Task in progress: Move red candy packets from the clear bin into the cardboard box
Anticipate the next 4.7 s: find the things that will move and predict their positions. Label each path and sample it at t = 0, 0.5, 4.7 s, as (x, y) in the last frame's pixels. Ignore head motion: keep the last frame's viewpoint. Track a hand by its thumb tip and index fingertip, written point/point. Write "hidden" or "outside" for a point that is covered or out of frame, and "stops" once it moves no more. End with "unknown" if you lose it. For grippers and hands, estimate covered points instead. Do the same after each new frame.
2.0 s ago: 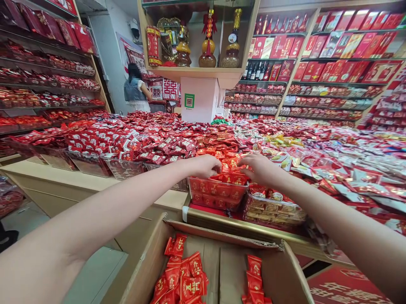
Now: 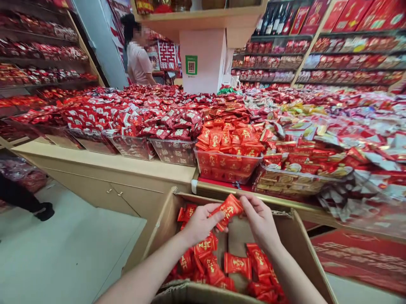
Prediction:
left hand: (229, 216)/(233, 210) (223, 213)/(229, 210) (215, 215)/(221, 209)
right hand: (240, 203)/(235, 200) (231, 218)/(232, 208) (223, 152)/(219, 151)

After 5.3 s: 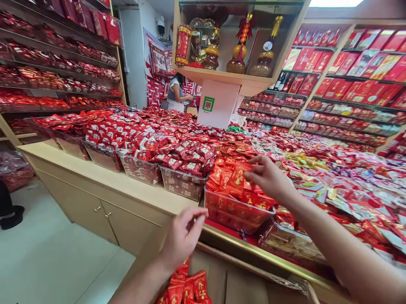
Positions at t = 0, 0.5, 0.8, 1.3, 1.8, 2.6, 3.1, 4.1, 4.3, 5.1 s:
red candy packet with gold lettering: (239, 176) (242, 173) (246, 174) (246, 176) (249, 178) (221, 179) stops
left hand: (205, 219)/(209, 214) (223, 190)/(223, 190) (230, 193)/(226, 196) (232, 195)/(231, 194) (234, 195)/(233, 193) (217, 181)/(222, 171) (216, 179)/(220, 171) (220, 177)/(217, 175) (219, 177)/(216, 175) (214, 183)/(218, 173)
right hand: (243, 175)/(247, 168) (248, 171)/(251, 166) (252, 173)/(256, 171) (254, 176)/(258, 176) (258, 177)/(262, 176) (228, 190)/(227, 189) (233, 195)/(229, 195) (231, 178)/(229, 175) (236, 181)/(233, 179) (232, 182)/(230, 174)

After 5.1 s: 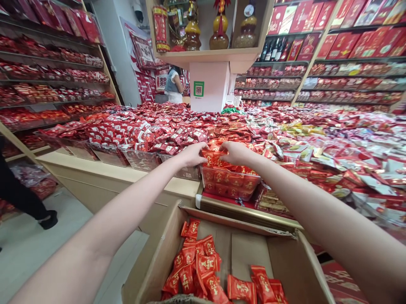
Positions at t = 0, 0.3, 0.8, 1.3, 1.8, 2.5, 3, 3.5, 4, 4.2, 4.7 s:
red candy packet with gold lettering: hidden hidden (210, 248) (213, 247) (242, 153) (225, 158) (228, 158) hidden hidden hidden hidden
red candy packet with gold lettering: hidden hidden hidden hidden (214, 260) (214, 260) (214, 260) hidden hidden hidden (227, 248)
red candy packet with gold lettering: hidden hidden hidden hidden hidden hidden hidden hidden hidden (241, 267) (236, 256)
left hand: (207, 162)/(209, 153) (208, 163)/(211, 154) (208, 164)/(211, 149) (208, 162)/(213, 147) (221, 158)/(221, 157) (219, 159)/(220, 153) (225, 158)/(227, 157) (225, 259)/(235, 256) unknown
right hand: (222, 158)/(220, 152) (227, 162)/(225, 158) (213, 252)/(217, 247) (215, 255)/(218, 251) (238, 157)/(243, 159) (231, 160)/(234, 159) (232, 159)/(231, 158) unknown

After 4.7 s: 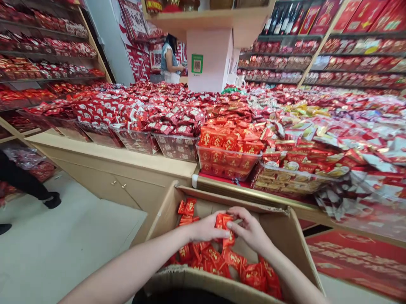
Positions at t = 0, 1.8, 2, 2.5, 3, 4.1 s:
red candy packet with gold lettering: (219, 223) (207, 210) (205, 205) (194, 201) (199, 206) (197, 201)
red candy packet with gold lettering: (228, 230) (224, 216) (229, 191) (207, 200) (211, 205) (238, 133)
left hand: (232, 239)/(237, 221) (218, 207)/(216, 210) (211, 205)/(218, 197) (209, 202)/(214, 205) (214, 211)/(215, 211) (203, 192)/(208, 195)
right hand: (229, 226)/(227, 217) (229, 220)/(231, 214) (230, 200)/(234, 195) (224, 124)/(225, 122) (224, 125)/(224, 124) (241, 129)/(248, 128)

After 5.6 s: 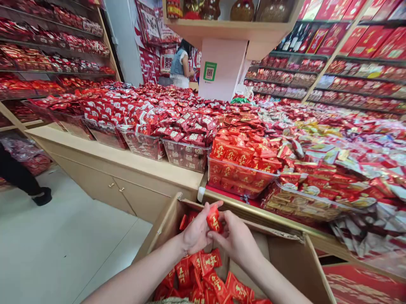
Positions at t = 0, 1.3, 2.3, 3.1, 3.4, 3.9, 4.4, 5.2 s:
left hand: (209, 203)/(224, 202) (253, 141)/(254, 137) (252, 129)/(257, 127) (267, 131)/(268, 123) (260, 129)/(258, 124) (257, 133)/(255, 123) (256, 145)/(256, 143) (219, 264)/(221, 260)
right hand: (214, 233)/(218, 225) (259, 146)/(258, 148) (273, 137)/(269, 137) (261, 130)/(261, 130) (259, 129)/(256, 131) (262, 141)/(263, 130) (267, 147)/(266, 147) (236, 294)/(228, 269)

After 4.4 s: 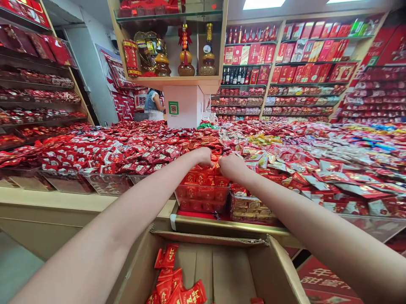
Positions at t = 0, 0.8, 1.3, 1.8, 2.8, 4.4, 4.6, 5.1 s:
red candy packet with gold lettering: hidden (197, 299) (213, 274) (206, 282) (205, 280) hidden hidden hidden
left hand: (211, 168)/(211, 166) outside/(199, 299) (208, 290)/(209, 263) (206, 281)/(209, 276) (204, 282)/(201, 252) (192, 271)/(203, 268) (181, 178)/(190, 174) (197, 169)/(202, 166)
right hand: (220, 168)/(222, 167) outside (216, 258)/(217, 268) (210, 269)/(210, 281) (211, 281)/(215, 289) (205, 163)/(206, 161) (207, 170)/(206, 167) (212, 168)/(212, 168)

